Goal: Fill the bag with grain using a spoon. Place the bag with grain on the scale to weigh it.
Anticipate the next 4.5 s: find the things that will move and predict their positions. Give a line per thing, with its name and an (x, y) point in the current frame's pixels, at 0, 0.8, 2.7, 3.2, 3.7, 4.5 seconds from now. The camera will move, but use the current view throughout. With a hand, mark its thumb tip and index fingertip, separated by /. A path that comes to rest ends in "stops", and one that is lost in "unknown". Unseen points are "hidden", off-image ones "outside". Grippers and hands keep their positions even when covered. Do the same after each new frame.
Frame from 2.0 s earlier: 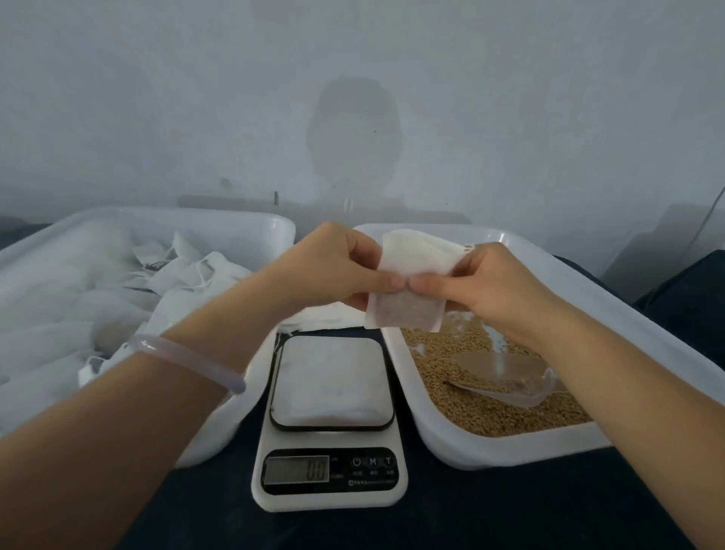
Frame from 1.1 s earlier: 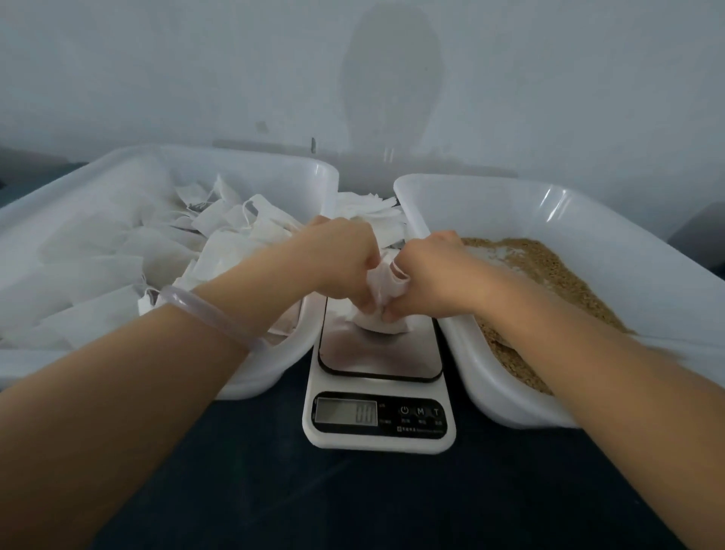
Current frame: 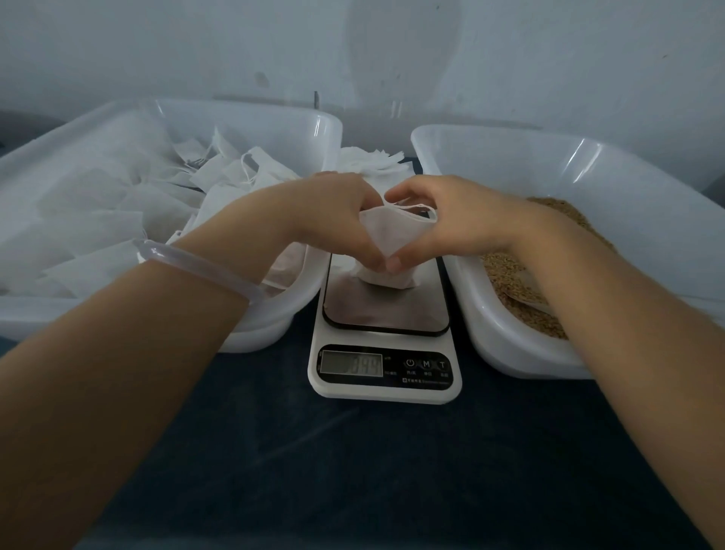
left hand: (390, 266)/(379, 242) (391, 267)/(380, 242) (362, 192)/(370, 172) (341, 174)/(350, 130) (349, 162)/(351, 135) (394, 157)/(398, 144)
right hand: (384, 270)/(378, 197) (381, 267)/(371, 204) (391, 218)/(385, 198) (368, 192)/(365, 197) (356, 200)/(365, 186) (399, 140)/(394, 185)

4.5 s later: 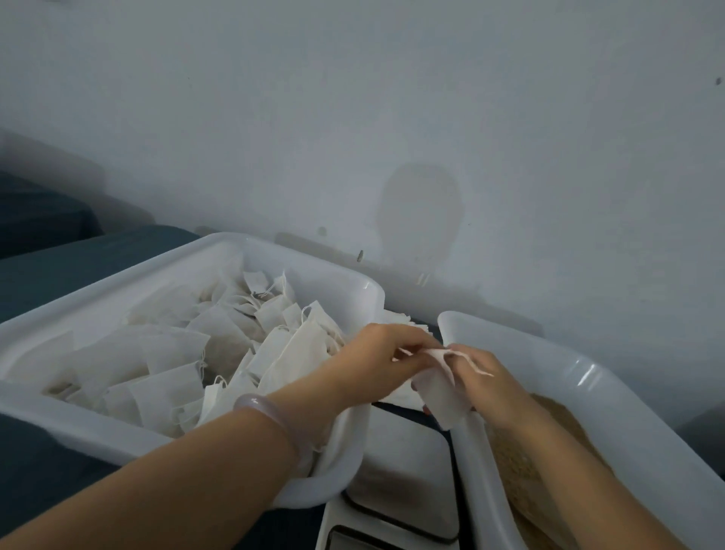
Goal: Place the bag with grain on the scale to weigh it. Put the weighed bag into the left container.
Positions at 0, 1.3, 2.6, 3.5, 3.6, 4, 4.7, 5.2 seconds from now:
white drawstring filter bag: (442, 387) (433, 378) (428, 387) (433, 389) (432, 390) (425, 379) (426, 378) (433, 379)
clear plastic scoop: (625, 549) (625, 549) (625, 549) (625, 549) (625, 549) (625, 549) (585, 515) (635, 521)
left hand: (434, 357)/(438, 346) (438, 359)/(427, 379) (426, 406)/(433, 365) (443, 408)/(440, 376) (442, 405)/(435, 379) (450, 392)/(431, 364) (448, 393)/(433, 365) (465, 396)/(444, 365)
right hand: (439, 341)/(426, 373) (437, 361)/(453, 367) (449, 393)/(429, 387) (433, 390)/(432, 394) (431, 389)/(423, 386) (559, 437)/(560, 426) (620, 537)/(598, 505) (686, 546)/(654, 504)

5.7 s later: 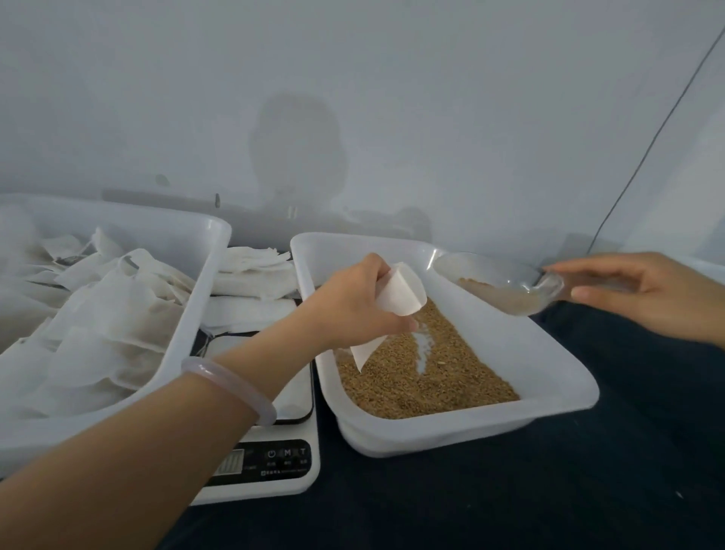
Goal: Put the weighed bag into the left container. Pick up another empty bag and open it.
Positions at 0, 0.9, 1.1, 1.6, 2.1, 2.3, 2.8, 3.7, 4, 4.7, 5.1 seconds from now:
white drawstring filter bag: (391, 306) (400, 346) (402, 344) (387, 311) (369, 301) (371, 301) (385, 320) (384, 325) (374, 315) (243, 320) (248, 345)
clear plastic scoop: (524, 286) (481, 285) (479, 284) (491, 291) (421, 377) (443, 365) (491, 286) (478, 292) (440, 372) (428, 381) (428, 381)
left hand: (420, 322)/(393, 280) (437, 355)/(403, 319) (434, 348)/(399, 310) (413, 300)/(377, 297) (390, 283)/(361, 283) (394, 288)/(363, 286) (408, 315)/(373, 305) (402, 313)/(373, 311) (389, 288)/(381, 301) (262, 298)/(277, 294) (245, 345)/(228, 335)
right hand: (576, 296)/(540, 267) (512, 271)/(487, 255) (511, 270)/(484, 255) (531, 301)/(512, 281) (443, 376)/(423, 352) (467, 364)/(448, 343) (525, 295)/(509, 274) (514, 301)/(497, 282) (467, 374)/(450, 354) (249, 339)/(254, 329) (255, 359)/(273, 344)

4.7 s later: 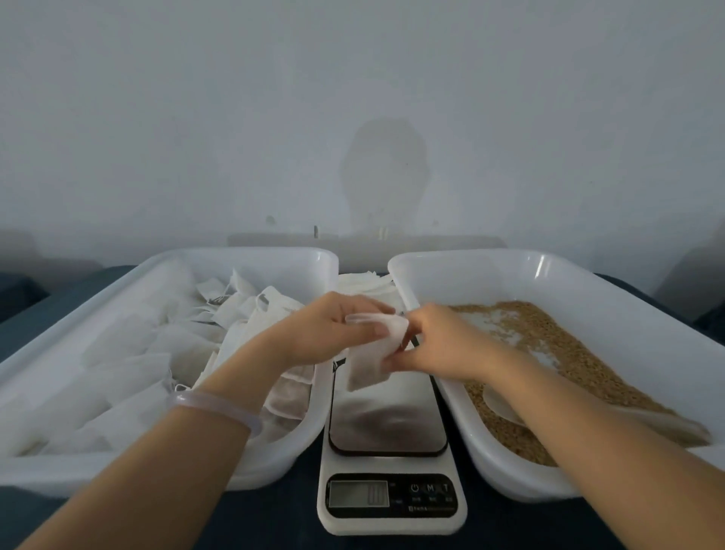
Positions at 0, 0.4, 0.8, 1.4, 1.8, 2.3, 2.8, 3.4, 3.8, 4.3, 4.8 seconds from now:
white drawstring filter bag: (372, 350) (377, 374) (383, 376) (385, 383) (391, 374) (391, 373) (389, 371) (394, 347) (408, 306) (454, 290) (504, 312)
clear plastic scoop: (589, 415) (589, 415) (589, 415) (589, 415) (589, 415) (589, 415) (589, 415) (589, 415) (589, 415) (582, 415) (568, 395)
left hand: (387, 328)/(401, 322) (373, 373)/(360, 366) (380, 374)/(357, 370) (384, 382)/(375, 376) (389, 383)/(407, 346) (392, 377)/(405, 345) (388, 374)/(399, 346) (390, 331)/(376, 333) (434, 341)/(443, 320) (470, 331)/(461, 331) (506, 337)/(498, 336)
right hand: (378, 369)/(383, 358) (384, 388)/(399, 372) (378, 373)/(415, 378) (381, 382)/(402, 381) (379, 400)/(369, 329) (378, 396)/(369, 327) (378, 393)/(370, 325) (385, 343)/(396, 324) (410, 279)/(413, 279) (595, 435)/(584, 408) (583, 415)/(575, 391)

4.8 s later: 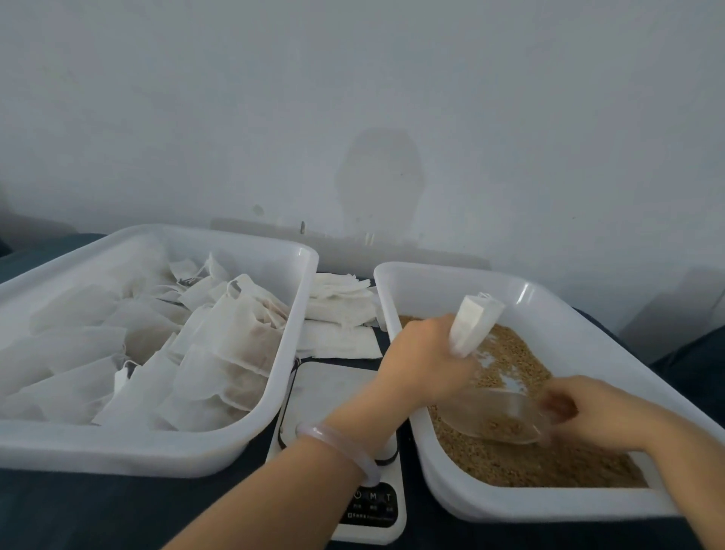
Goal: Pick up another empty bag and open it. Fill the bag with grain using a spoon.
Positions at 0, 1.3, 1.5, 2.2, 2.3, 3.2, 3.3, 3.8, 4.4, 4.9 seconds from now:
white drawstring filter bag: (469, 329) (450, 334) (452, 334) (447, 342) (447, 342) (449, 342) (450, 343) (452, 343) (447, 335) (439, 329)
clear plastic scoop: (521, 418) (540, 330) (550, 331) (553, 312) (550, 312) (544, 316) (547, 318) (541, 318) (552, 341) (493, 404)
left hand: (468, 353)/(460, 351) (435, 358)/(435, 341) (437, 360)/(437, 342) (429, 369)/(432, 342) (429, 370)/(431, 343) (446, 369)/(438, 348) (447, 367)/(437, 348) (446, 367)/(433, 351) (449, 348)/(437, 344) (445, 336)/(442, 328)
right hand: (533, 439)/(528, 415) (566, 353)/(558, 328) (580, 349)/(565, 319) (582, 304)/(561, 283) (580, 304)/(561, 283) (576, 315)/(554, 290) (577, 317)/(559, 291) (567, 322)/(551, 298) (588, 370)/(566, 336) (516, 413)/(502, 390)

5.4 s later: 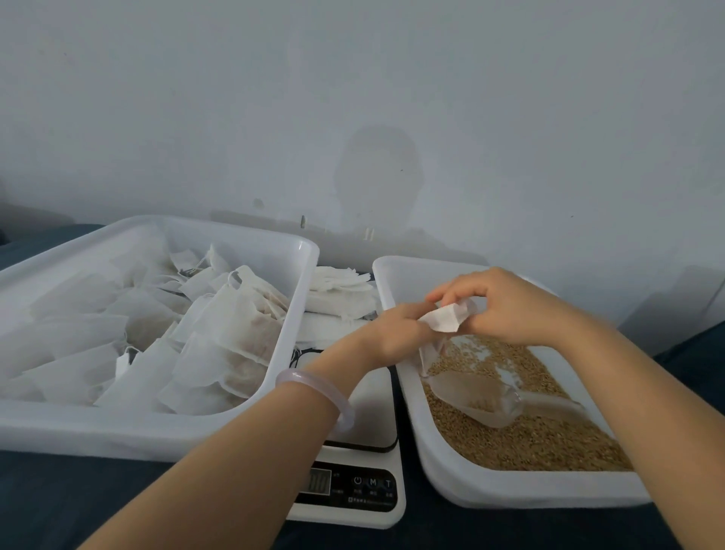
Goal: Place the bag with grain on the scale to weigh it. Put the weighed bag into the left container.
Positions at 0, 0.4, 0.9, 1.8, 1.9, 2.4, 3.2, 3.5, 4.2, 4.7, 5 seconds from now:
white drawstring filter bag: (439, 328) (386, 319) (338, 366) (347, 362) (352, 355) (353, 360) (352, 359) (352, 359) (260, 274) (255, 292) (255, 292)
left hand: (464, 333)/(459, 333) (372, 331)/(349, 318) (343, 365)/(325, 352) (343, 377)/(338, 356) (345, 373)/(334, 349) (341, 370)/(350, 353) (339, 366)/(349, 352) (341, 372)/(350, 355) (269, 276)/(250, 273) (223, 335)/(243, 305) (220, 380)/(223, 338)
right hand: (440, 331)/(425, 313) (372, 312)/(409, 307) (339, 354)/(365, 351) (342, 382)/(366, 357) (341, 382)/(368, 346) (341, 381)/(345, 330) (340, 378)/(342, 327) (347, 369)/(343, 335) (365, 290)/(371, 276) (369, 291)/(371, 279) (370, 294)/(373, 281)

